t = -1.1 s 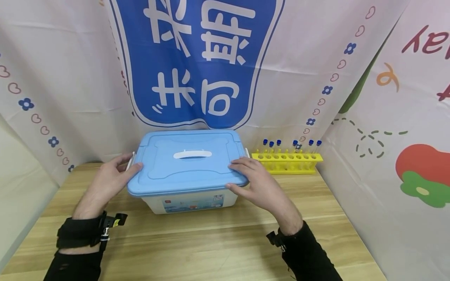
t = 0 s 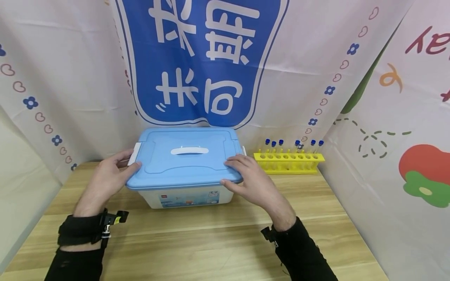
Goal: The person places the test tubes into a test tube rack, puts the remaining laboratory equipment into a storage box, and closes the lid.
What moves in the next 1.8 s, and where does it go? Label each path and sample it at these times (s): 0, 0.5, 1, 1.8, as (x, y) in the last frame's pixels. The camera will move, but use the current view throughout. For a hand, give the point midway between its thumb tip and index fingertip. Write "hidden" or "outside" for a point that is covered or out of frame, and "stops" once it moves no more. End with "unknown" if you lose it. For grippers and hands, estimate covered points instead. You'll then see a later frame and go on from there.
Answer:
right hand: (217, 173) (219, 170) (235, 154) unknown

